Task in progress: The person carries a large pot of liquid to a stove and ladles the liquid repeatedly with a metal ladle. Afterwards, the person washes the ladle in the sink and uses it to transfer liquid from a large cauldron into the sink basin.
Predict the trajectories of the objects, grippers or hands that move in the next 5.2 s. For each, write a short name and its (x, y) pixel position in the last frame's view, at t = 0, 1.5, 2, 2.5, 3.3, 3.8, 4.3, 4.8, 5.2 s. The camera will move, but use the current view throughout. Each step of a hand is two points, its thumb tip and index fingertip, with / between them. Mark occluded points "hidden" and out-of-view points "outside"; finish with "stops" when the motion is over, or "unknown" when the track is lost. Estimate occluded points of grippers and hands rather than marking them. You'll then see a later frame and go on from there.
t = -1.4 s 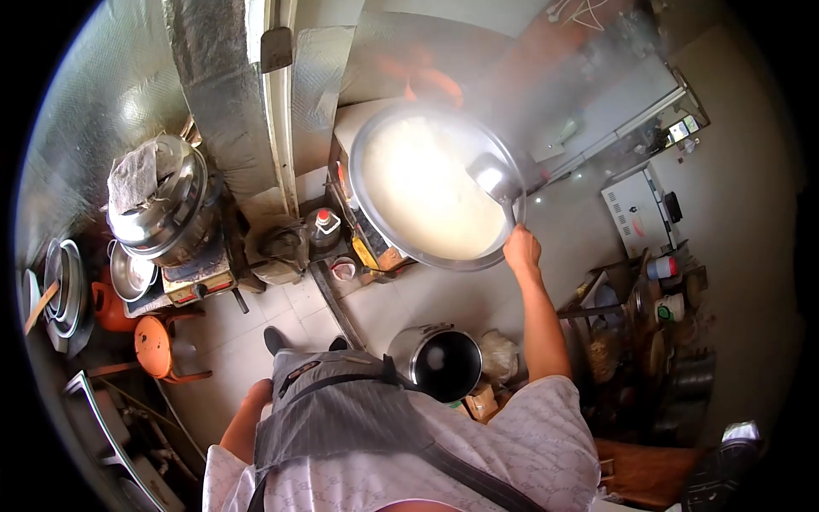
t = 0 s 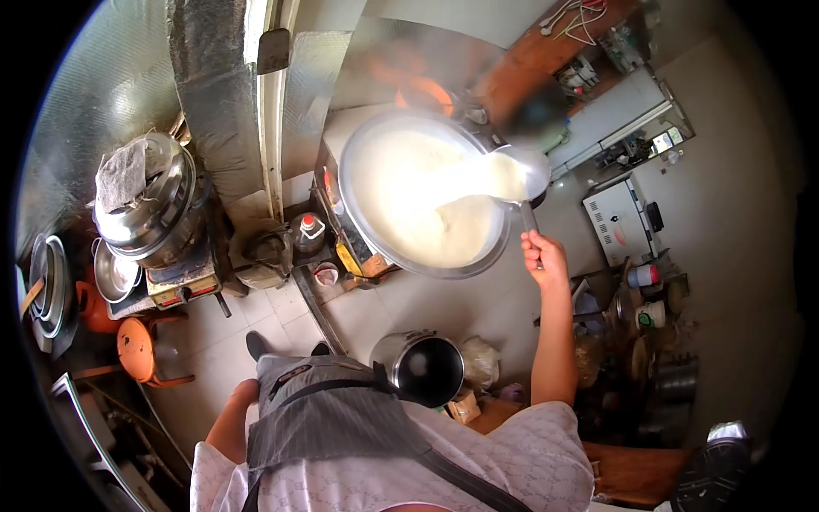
metal ladle: (520, 178) (481, 202) (460, 220) (483, 208) (542, 126) (485, 151) (478, 191) (458, 215) (461, 217)
right hand: (532, 231)/(525, 237) (492, 252)/(499, 250) (471, 258)/(470, 265) (499, 252)/(493, 259) (548, 191)/(546, 197) (498, 208)/(506, 204) (493, 241)/(500, 239) (470, 254)/(471, 263) (479, 258)/(473, 264)

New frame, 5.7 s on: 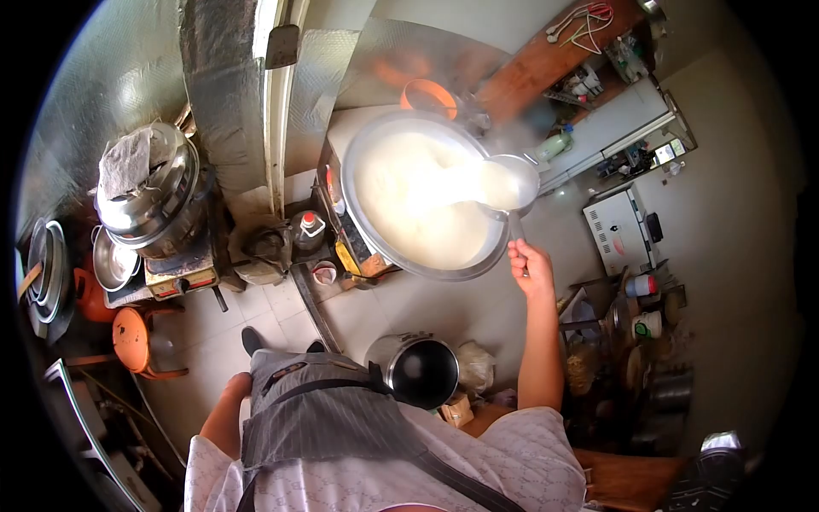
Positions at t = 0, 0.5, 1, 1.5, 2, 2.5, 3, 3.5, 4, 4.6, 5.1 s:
metal ladle: (508, 188) (548, 142) (510, 141) (484, 187) (465, 220) (457, 221) (491, 196) (546, 147) (506, 148) (481, 194) (459, 217)
right hand: (520, 239)/(513, 245) (553, 201)/(547, 206) (516, 205)/(521, 206) (495, 240)/(501, 240) (469, 258)/(470, 265) (475, 262)/(470, 269) (508, 245)/(500, 251) (551, 206)/(547, 214) (517, 209)/(522, 211) (494, 244)/(500, 242) (470, 254)/(470, 262)

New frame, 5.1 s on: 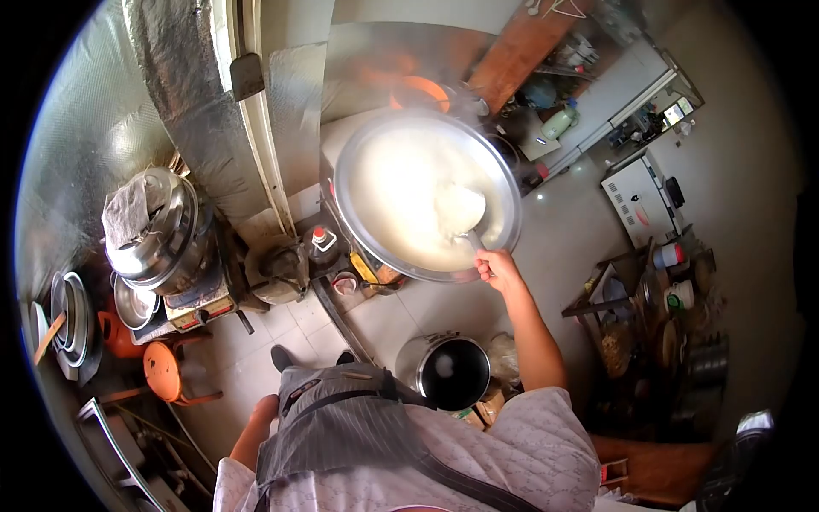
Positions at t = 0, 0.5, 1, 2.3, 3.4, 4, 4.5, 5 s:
metal ladle: (462, 214) (463, 208) (527, 153) (482, 167) (466, 215) (528, 163) (566, 101) (509, 98)
right hand: (479, 251)/(480, 259) (490, 253)/(485, 260) (550, 212)/(542, 220) (502, 227)/(510, 224) (488, 253)/(483, 260) (549, 218)/(542, 226) (586, 161)/(582, 169) (538, 171)/(539, 173)

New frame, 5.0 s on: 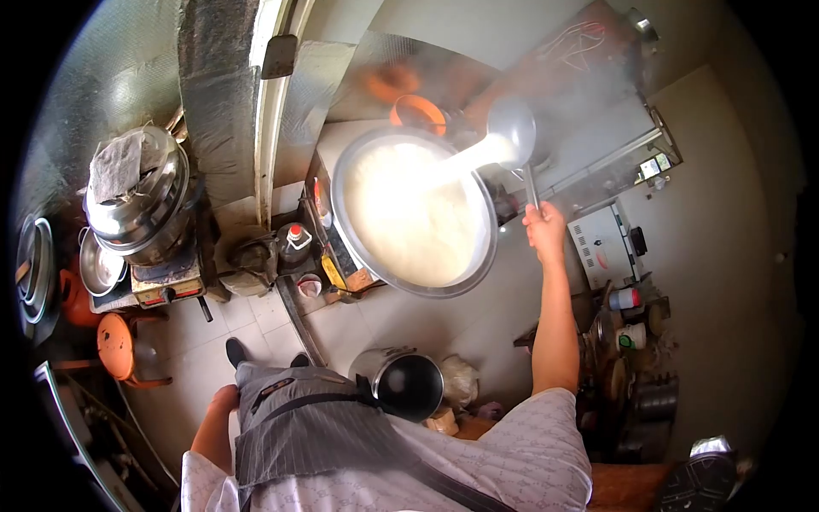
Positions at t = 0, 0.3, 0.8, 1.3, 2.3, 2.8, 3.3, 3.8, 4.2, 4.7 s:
metal ladle: (516, 138) (483, 153) (492, 158) (456, 176) (233, 223) hidden hidden hidden hidden hidden
left hand: (240, 399)/(236, 397) (239, 402)/(237, 401) (236, 409)/(235, 403) (239, 425)/(236, 421) (215, 480)/(215, 475) outside/(212, 511) outside unknown
right hand: (529, 206)/(528, 208) (507, 220)/(511, 217) (508, 230)/(514, 223) (481, 244)/(489, 239) (275, 295)/(266, 305) unknown

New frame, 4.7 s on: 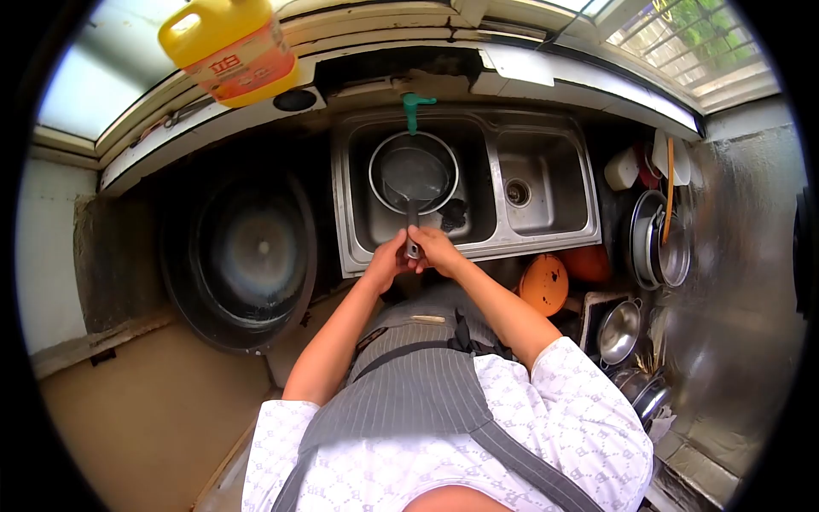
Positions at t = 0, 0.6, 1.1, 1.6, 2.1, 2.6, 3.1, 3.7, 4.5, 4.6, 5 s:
dark scouring cloth: (452, 214) (460, 203) (448, 209) (420, 195) hidden hidden hidden (372, 182) (410, 208) (431, 197) (424, 161)
left hand: (401, 232)/(416, 244) (414, 224)/(411, 229) (403, 224)/(390, 228) (396, 217)/(390, 232) (399, 216)/(397, 233) (403, 216)/(399, 233) (403, 218)/(401, 236) (408, 221)/(403, 236) (393, 216)/(383, 229) stops
right hand: (412, 227)/(405, 244) (458, 223)/(453, 215) (455, 208)/(449, 206) (422, 197)/(421, 199) (406, 181)/(405, 182) (401, 183)/(399, 182) (401, 181)/(398, 180) (378, 182)/(379, 182) (417, 209)/(412, 211) (438, 201)/(433, 204) (432, 175)/(428, 171)

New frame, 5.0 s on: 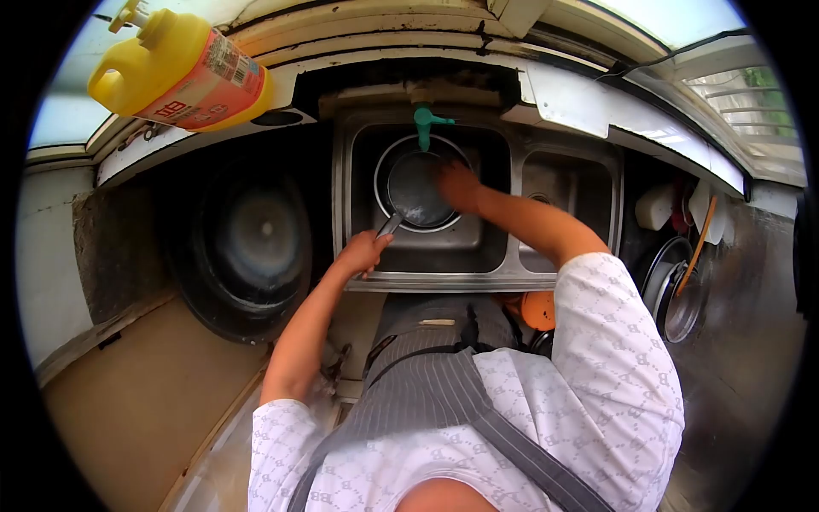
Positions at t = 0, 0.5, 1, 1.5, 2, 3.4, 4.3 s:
metal ladle: (417, 192) (427, 186) (418, 189) (423, 191) (434, 197) (414, 188) (429, 201)
dark scouring cloth: (438, 172) (397, 179) (419, 190) (443, 202) (469, 154) (442, 164) (459, 179)
left hand: (391, 238)/(380, 249) (407, 244)/(398, 259) (416, 247)/(407, 261) (396, 240)/(385, 250) (407, 251)/(400, 262) (395, 250)/(382, 251) (417, 278)/(408, 282)
right hand: (444, 189)/(440, 184) (396, 178)/(391, 181) (416, 169)/(419, 174) (450, 210)/(448, 211) (476, 159)/(467, 147) (429, 183)/(430, 171) (457, 199)/(457, 175)

